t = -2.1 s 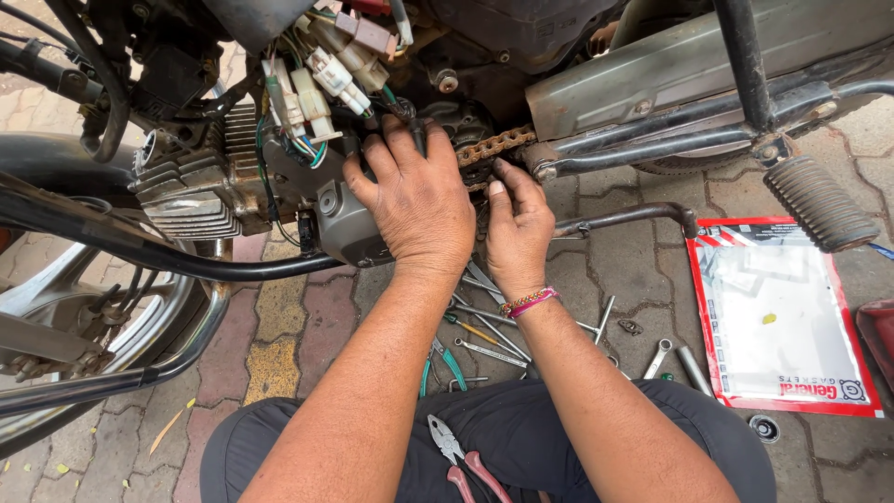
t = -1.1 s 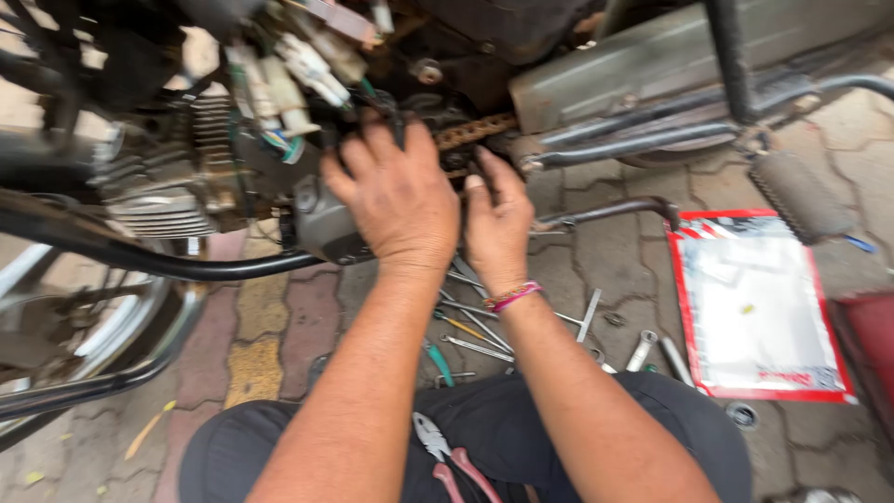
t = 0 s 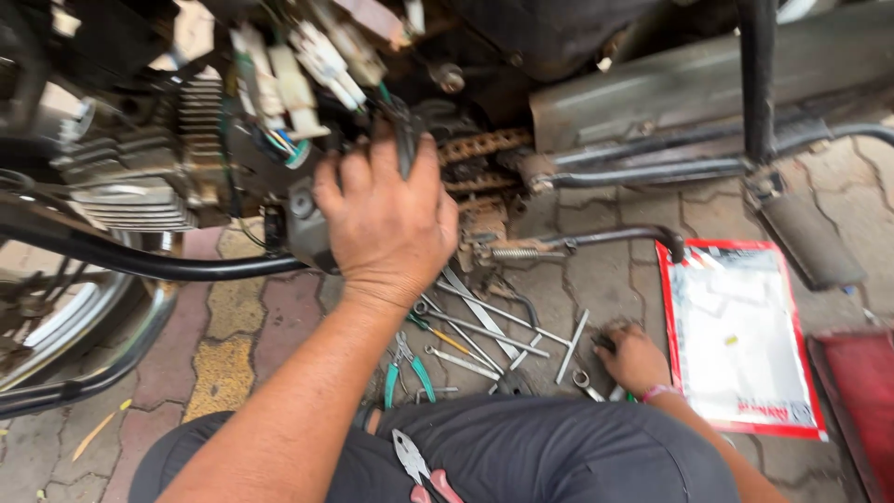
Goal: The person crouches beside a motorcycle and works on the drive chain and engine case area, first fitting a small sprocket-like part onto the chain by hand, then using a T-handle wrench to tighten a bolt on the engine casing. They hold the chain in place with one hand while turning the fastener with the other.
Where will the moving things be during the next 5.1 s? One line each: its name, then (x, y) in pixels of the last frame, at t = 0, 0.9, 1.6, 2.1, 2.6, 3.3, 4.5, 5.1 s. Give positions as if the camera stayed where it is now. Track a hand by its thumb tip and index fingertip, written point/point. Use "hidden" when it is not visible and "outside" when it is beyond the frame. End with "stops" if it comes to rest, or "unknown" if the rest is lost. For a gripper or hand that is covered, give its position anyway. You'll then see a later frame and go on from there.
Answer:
small metal sprocket lock plate: (603, 340) (640, 321) (461, 194) (454, 204) (452, 194) hidden hidden hidden
left hand: (430, 189)/(416, 138) (430, 226)/(402, 141) (419, 220)/(397, 190) (421, 219)/(404, 182) (422, 216)/(405, 185) (424, 212)/(397, 194) (421, 213)/(398, 188) (420, 213)/(399, 187)
right hand: (595, 350)/(606, 337) (659, 328)/(647, 308) (475, 197)/(481, 187) (473, 195)/(479, 185) (469, 195)/(483, 184) (475, 182)/(478, 187) (472, 176)/(472, 183) (484, 169)/(473, 181)

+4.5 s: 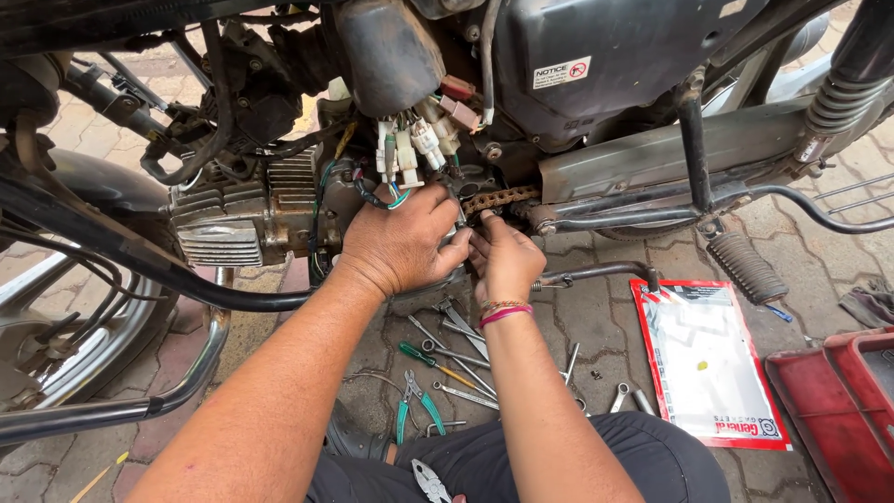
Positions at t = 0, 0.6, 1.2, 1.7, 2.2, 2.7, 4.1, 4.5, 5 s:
left hand: (463, 236)/(444, 218) (462, 236)/(445, 217) (461, 236)/(444, 215) (463, 236)/(443, 217) (464, 237)/(444, 217) (463, 235)/(444, 215) (473, 233)/(464, 206) (475, 234)/(461, 209) (505, 430)/(512, 422)
right hand: (488, 213)/(486, 219) (496, 208)/(486, 218) (493, 209)/(487, 217) (495, 203)/(487, 214) (496, 205)/(490, 215) (498, 209)/(489, 218) (596, 371)/(602, 366) (634, 362)/(635, 364) (525, 452)/(527, 429)

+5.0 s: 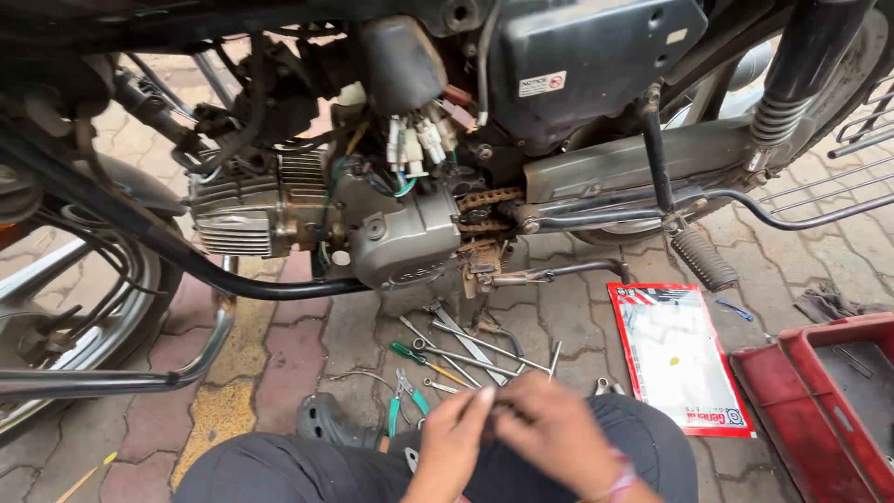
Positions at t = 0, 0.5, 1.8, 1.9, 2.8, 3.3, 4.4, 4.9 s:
small dark bolt: hidden (443, 425) (483, 216) stops
left hand: (486, 398)/(492, 393) (436, 435)/(440, 424) (293, 403)/(287, 385) (293, 403)/(287, 385) (297, 402)/(292, 385) stops
right hand: (504, 414)/(505, 393) (447, 457)/(447, 436) (482, 221)/(491, 214) (482, 218)/(491, 212) stops

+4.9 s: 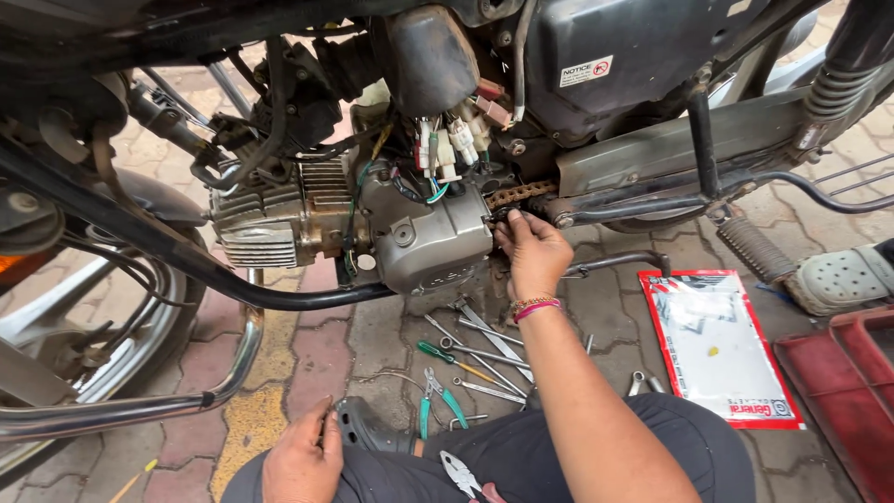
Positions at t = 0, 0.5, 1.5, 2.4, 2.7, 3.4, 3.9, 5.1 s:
right hand: (515, 213)/(516, 212) (520, 206)/(507, 221) (511, 206)/(498, 226) (511, 211)/(511, 211) (509, 215)/(511, 210) (508, 217)/(516, 210) (509, 215)/(517, 209) (510, 212)/(508, 211)

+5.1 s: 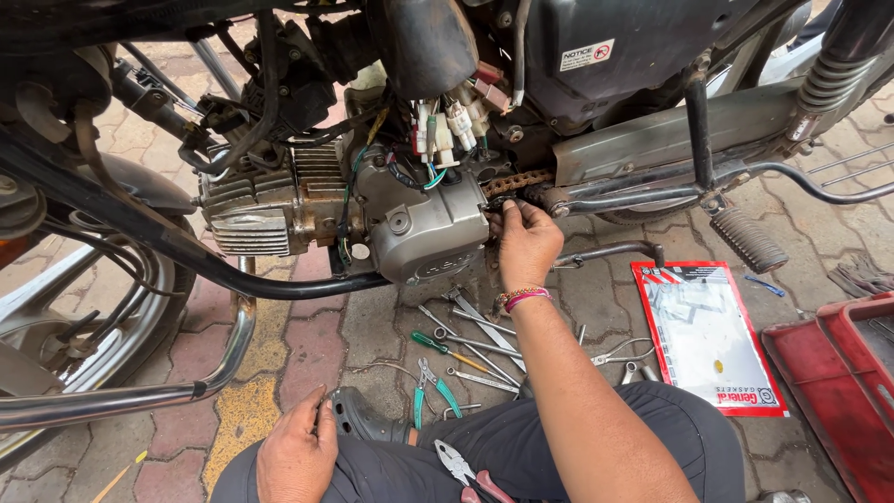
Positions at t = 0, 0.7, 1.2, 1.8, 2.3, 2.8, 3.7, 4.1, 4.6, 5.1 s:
small dark bolt: (510, 201) (485, 276) (466, 336) (525, 261) (517, 213) (514, 211) (509, 209) (512, 210) stops
left hand: (327, 407)/(321, 389) (328, 408)/(323, 392) (457, 331)/(456, 313) (330, 406)/(306, 349) (70, 327)/(31, 270) (88, 302)/(56, 260) unknown
right hand: (510, 200)/(508, 199) (520, 193)/(505, 216) (470, 352)/(469, 329) (523, 273)/(522, 264) (513, 216)/(517, 213) (513, 216)/(519, 212) (509, 213)/(513, 210) (510, 212)/(514, 213) (515, 210)/(515, 214) (518, 208)/(509, 235)

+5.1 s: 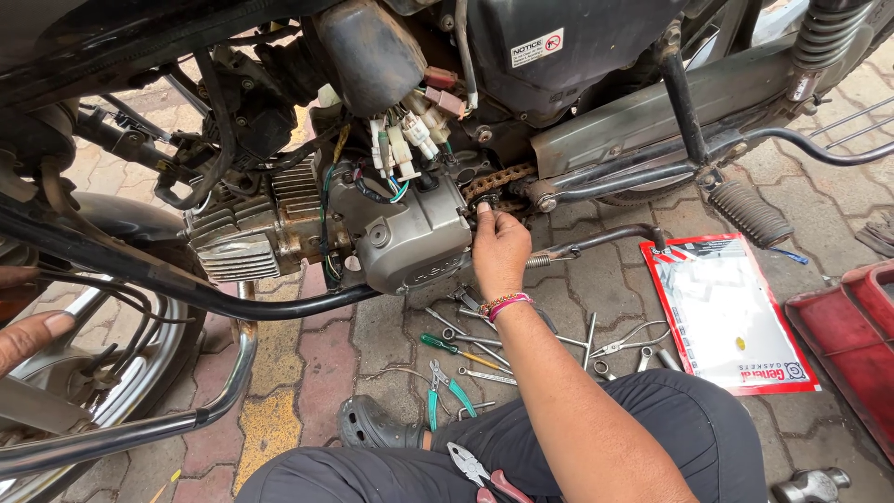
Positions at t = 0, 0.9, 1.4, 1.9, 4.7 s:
left hand: (77, 323)/(77, 312) (75, 318)/(84, 313) (75, 312)/(45, 281) (68, 311)/(55, 281) unknown
right hand: (483, 204)/(479, 232) (475, 207)/(476, 224) (479, 203)/(483, 218) (473, 203)/(475, 223) (590, 361)/(591, 344)

